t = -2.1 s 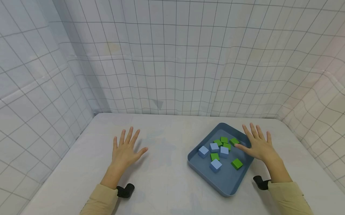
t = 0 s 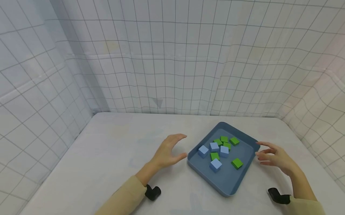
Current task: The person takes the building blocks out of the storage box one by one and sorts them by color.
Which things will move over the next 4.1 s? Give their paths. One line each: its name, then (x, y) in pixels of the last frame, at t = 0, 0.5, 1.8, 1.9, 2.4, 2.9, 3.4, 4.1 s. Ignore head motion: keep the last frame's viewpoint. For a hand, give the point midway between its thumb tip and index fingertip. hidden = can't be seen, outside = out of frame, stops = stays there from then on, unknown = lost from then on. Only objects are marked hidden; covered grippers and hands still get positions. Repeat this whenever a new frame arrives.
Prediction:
light blue cube block: (216, 165) (216, 165) (216, 165) (216, 165) (217, 165) (217, 165) (217, 162) (192, 138)
left hand: (181, 145) (196, 152) (212, 163) (211, 163) (211, 164) (210, 165) (210, 162) (186, 138)
right hand: (251, 148) (248, 152) (247, 155) stops

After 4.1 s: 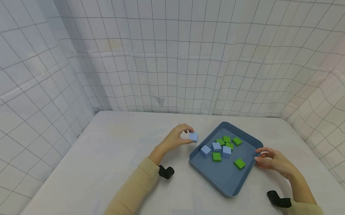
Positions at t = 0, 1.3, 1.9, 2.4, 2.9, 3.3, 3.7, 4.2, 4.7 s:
light blue cube block: (194, 137) (173, 136) stops
left hand: (188, 137) (167, 135) (167, 135) (173, 132) (190, 139) (198, 146) (199, 149) stops

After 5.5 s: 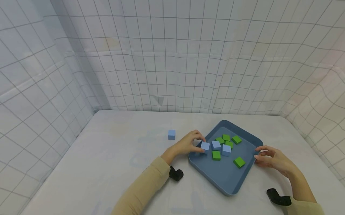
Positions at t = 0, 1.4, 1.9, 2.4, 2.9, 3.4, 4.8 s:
light blue cube block: (205, 147) (174, 132) (163, 132) stops
left hand: (199, 147) (168, 133) (157, 132) (156, 133) (157, 134) (157, 133) (197, 136)

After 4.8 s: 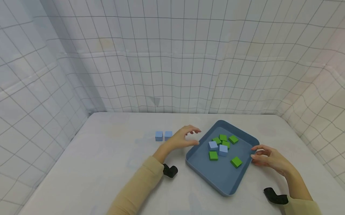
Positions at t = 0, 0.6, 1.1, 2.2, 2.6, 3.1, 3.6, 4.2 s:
light blue cube block: (213, 146) (213, 146) (213, 146) (214, 146) (214, 147) (215, 146) (210, 141) (196, 138)
left hand: (194, 137) (205, 142) (206, 144) (208, 145) (207, 146) (207, 145) (204, 141) (190, 138)

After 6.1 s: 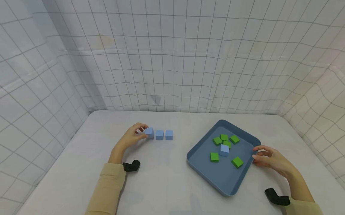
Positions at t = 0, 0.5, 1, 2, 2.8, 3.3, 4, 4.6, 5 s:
left hand: (143, 131) (144, 134) (144, 133) (171, 128) (200, 139) (211, 145) (218, 148) stops

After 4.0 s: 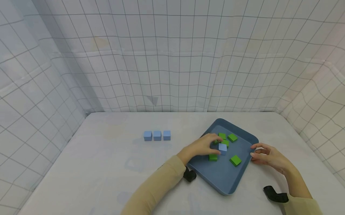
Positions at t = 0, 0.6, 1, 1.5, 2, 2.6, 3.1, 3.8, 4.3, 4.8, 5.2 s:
light blue cube block: (223, 149) (223, 149) (223, 149) (223, 149) (220, 147) (207, 141) (191, 137) (168, 132) (153, 130) (140, 131) (137, 133)
left hand: (216, 147) (216, 147) (216, 148) (217, 148) (214, 147) (201, 142) (185, 136) (162, 132) (147, 130) (134, 131) (131, 133)

